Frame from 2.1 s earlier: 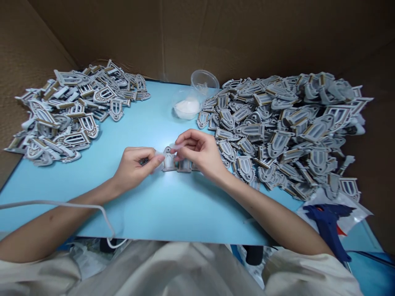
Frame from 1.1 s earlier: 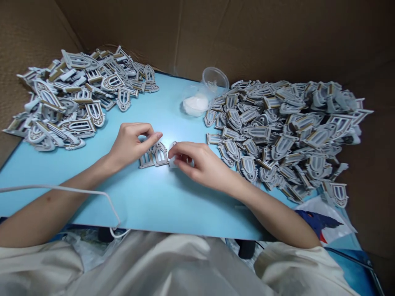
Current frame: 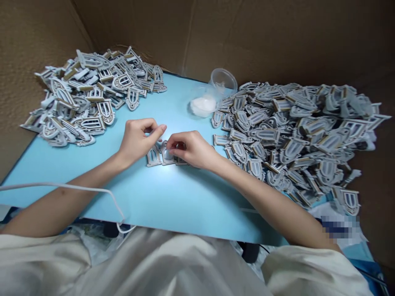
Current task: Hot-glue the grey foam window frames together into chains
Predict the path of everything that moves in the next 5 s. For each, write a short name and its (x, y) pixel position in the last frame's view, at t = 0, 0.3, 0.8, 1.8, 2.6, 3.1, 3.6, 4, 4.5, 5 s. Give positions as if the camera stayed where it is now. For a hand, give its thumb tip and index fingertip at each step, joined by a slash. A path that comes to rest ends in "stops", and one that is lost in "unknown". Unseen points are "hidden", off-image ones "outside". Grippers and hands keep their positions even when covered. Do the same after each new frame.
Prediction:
small translucent window pane: hidden hidden hidden (165, 144) (154, 151) (150, 155) (151, 156) (151, 157) (151, 158) (155, 155)
small stack of translucent panes: (162, 130) (163, 130) (163, 131) (158, 148) (147, 128) (143, 125) (143, 125) (146, 131) (143, 129) (157, 142)
left hand: (166, 127)/(157, 140) (165, 129)/(156, 140) (165, 128)/(156, 140) (166, 145)/(148, 157) (150, 126)/(140, 143) (145, 122)/(136, 139) (146, 123)/(136, 140) (150, 126)/(137, 141) (148, 122)/(135, 139) (162, 137)/(154, 149)
right hand: (172, 151)/(169, 153) (169, 152)/(162, 156) (166, 152)/(162, 157) (160, 131)/(168, 138) (161, 151)/(157, 149) (155, 150)/(153, 152) (156, 151)/(149, 156) (154, 152)/(149, 156) (155, 150)/(150, 146) (152, 140)/(159, 144)

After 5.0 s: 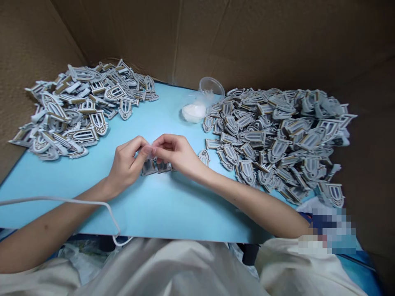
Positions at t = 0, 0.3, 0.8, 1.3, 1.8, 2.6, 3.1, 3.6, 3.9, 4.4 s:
blue hot glue gun: (323, 223) (323, 223) (323, 223) (323, 223) (317, 227) (385, 231) (248, 160) (220, 170) (214, 170) (211, 171)
grey arched foam window frame: (204, 157) (204, 157) (204, 157) (204, 157) (204, 157) (204, 157) (204, 157) (191, 162) stops
small stack of translucent panes: (150, 150) (154, 146) (197, 108) hidden hidden hidden hidden hidden hidden hidden
left hand: (155, 145)/(148, 157) (156, 141)/(156, 146) (154, 145)/(158, 135) (166, 157)/(169, 152) (171, 166)/(176, 160) (179, 168)/(182, 169) (202, 174)/(206, 146) (190, 174)/(188, 151) (194, 173)/(189, 151) (192, 169)/(189, 151)
right hand: (145, 149)/(152, 152) (151, 145)/(158, 146) (201, 106)/(199, 102) (304, 215)/(306, 224) (305, 228)/(315, 234) (352, 223)/(337, 216) (232, 167)/(233, 169) (215, 178)/(225, 188) (209, 179)/(217, 187) (208, 179)/(215, 187)

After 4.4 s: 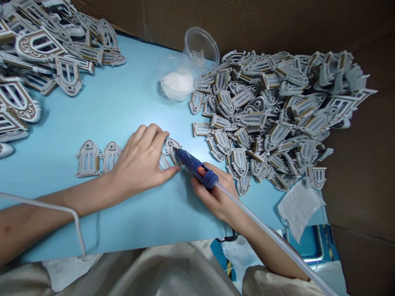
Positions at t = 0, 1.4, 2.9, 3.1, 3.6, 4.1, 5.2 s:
blue hot glue gun: (197, 169) (185, 169) (337, 140) (349, 141) outside hidden (213, 163)
grey arched foam window frame: (174, 152) (174, 153) (175, 158) (176, 158) (186, 165) (184, 159) (174, 157)
left hand: (175, 163)/(171, 140) (174, 162)/(168, 142) (169, 167)/(169, 145) (170, 169)/(171, 136) (180, 168)/(192, 142) (171, 170)/(197, 139) (174, 170)/(174, 145)
right hand: (193, 177)/(201, 186) (193, 176)/(205, 187) (304, 134)/(300, 142) (308, 137)/(301, 143) (353, 145)/(339, 148) (318, 145)/(304, 146) (199, 176)/(203, 186)

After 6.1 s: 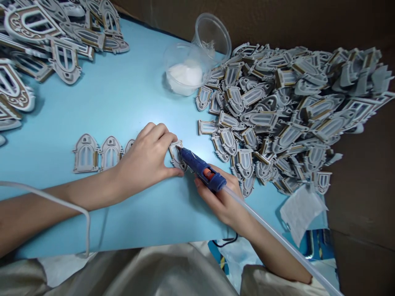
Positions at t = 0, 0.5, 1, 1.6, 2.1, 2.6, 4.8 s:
blue hot glue gun: (202, 169) (201, 169) (201, 170) (201, 169) (281, 142) (377, 160) hidden
grey arched foam window frame: (178, 155) (177, 155) (178, 155) (178, 155) (179, 159) (176, 161) (180, 169)
left hand: (180, 170)/(176, 144) (180, 169)/(176, 145) (180, 170)/(176, 146) (180, 170)/(176, 146) (179, 174)/(176, 149) (176, 177)/(175, 149) (182, 159)/(185, 160)
right hand: (197, 178)/(202, 188) (195, 178)/(205, 189) (195, 178)/(208, 190) (195, 178)/(208, 190) (270, 153)/(260, 156) outside unknown

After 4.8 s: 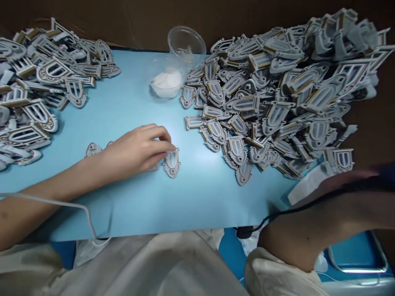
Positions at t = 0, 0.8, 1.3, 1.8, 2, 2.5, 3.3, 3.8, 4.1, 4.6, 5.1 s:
blue hot glue gun: hidden hidden (347, 119) (179, 161) (174, 165) (171, 163) (172, 164) (171, 164) (172, 164) (171, 164) (292, 86)
grey arched foam window frame: (172, 162) (203, 156) stops
grey arched foam window frame: (153, 166) (153, 166) (153, 166) (142, 156) (145, 155) (145, 154) (146, 154) (145, 154) (145, 154) (145, 154) (149, 161)
left hand: (167, 151)/(174, 153) (218, 131)/(212, 142) (112, 113)/(107, 120) (148, 164)/(150, 144) (152, 164)/(149, 141) (153, 164)/(149, 142) (154, 165)/(149, 144) (154, 165)/(150, 145) (155, 165)/(150, 145) (155, 165)/(149, 144) (155, 170)/(152, 150)

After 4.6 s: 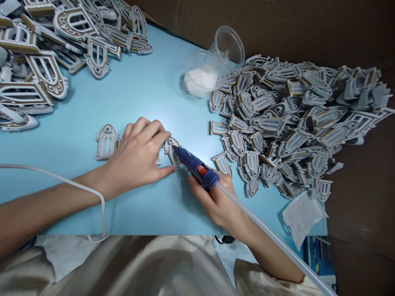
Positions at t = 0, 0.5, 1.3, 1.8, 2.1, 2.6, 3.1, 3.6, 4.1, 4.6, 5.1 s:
blue hot glue gun: (197, 168) (360, 126) (341, 141) (246, 158) (216, 163) (207, 162) (206, 161) (206, 162) (206, 163) (205, 162) (213, 157)
grey arched foam window frame: (173, 151) (175, 159) (189, 154) (181, 153) stops
left hand: (172, 163)/(170, 140) (170, 169)/(172, 146) (183, 165)/(192, 143) (180, 163)/(188, 143) (174, 165)/(181, 141) (179, 163)/(176, 141) (181, 163)/(177, 141) stops
right hand: (191, 175)/(205, 189) (326, 132)/(311, 139) (319, 138)/(291, 143) (232, 166)/(225, 169) (208, 172)/(225, 189) (199, 168)/(218, 185) (198, 170)/(215, 185) (197, 169)/(215, 184) (197, 169)/(215, 185) (197, 170)/(213, 184) (207, 155)/(215, 169)

